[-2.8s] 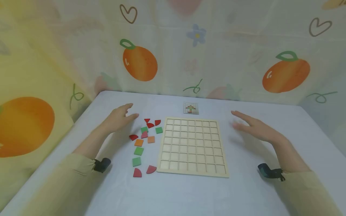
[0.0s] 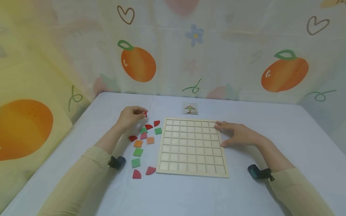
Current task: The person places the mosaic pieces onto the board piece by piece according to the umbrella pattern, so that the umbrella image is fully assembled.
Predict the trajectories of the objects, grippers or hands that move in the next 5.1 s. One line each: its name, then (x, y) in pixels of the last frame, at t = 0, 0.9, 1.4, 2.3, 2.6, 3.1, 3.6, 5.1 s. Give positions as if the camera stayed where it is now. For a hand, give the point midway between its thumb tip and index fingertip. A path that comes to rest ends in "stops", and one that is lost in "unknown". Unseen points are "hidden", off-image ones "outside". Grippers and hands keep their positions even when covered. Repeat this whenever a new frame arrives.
red triangle tile: (145, 113) (174, 112) (189, 122) (191, 130) stops
left hand: (143, 113) (170, 111) (184, 120) (188, 128) (188, 128) (188, 128) (189, 128) (155, 111)

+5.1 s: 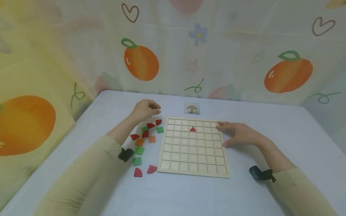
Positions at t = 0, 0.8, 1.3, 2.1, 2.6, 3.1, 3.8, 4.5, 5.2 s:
red quarter-circle tile: (158, 122) (159, 121) (158, 121) (158, 121) (161, 116) (177, 121) (184, 132) stops
left hand: (157, 110) (156, 121) (155, 122) (155, 120) (157, 116) (173, 120) (182, 130) (183, 130) (185, 131)

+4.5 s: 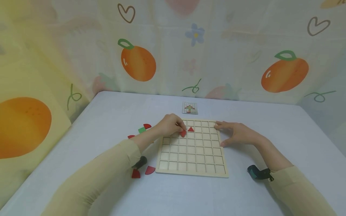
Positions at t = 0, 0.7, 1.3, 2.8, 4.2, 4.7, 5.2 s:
red quarter-circle tile: (147, 126) (147, 126) (147, 126) (148, 126) (147, 125) (146, 125) (151, 120)
left hand: (181, 130) (183, 131) (183, 132) (145, 123) (144, 125) (142, 122) (150, 118)

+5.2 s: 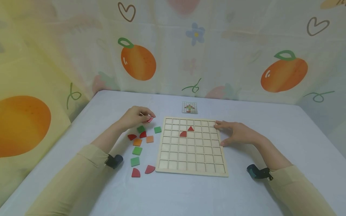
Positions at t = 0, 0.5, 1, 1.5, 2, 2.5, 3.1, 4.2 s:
red quarter-circle tile: (151, 119) (167, 126) (176, 136) (176, 140) stops
left hand: (150, 118) (165, 124) (173, 134) (174, 138) (173, 139) (173, 139) (162, 125) (143, 124)

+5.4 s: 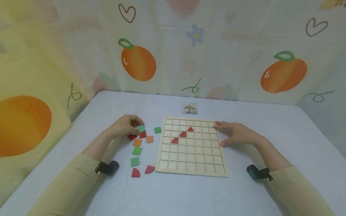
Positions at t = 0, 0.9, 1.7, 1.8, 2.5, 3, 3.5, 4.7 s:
green square tile: (141, 128) (142, 127) (155, 122) (158, 122) (185, 127) (191, 130) (191, 133) (191, 134)
left hand: (140, 129) (139, 125) (152, 121) (155, 122) (182, 126) (189, 129) (188, 132) (188, 126)

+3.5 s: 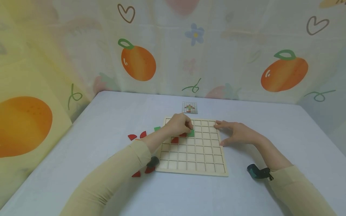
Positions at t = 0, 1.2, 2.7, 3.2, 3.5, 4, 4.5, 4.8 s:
left hand: (188, 131) (188, 126) (156, 128) (155, 128) (154, 129) (153, 128) stops

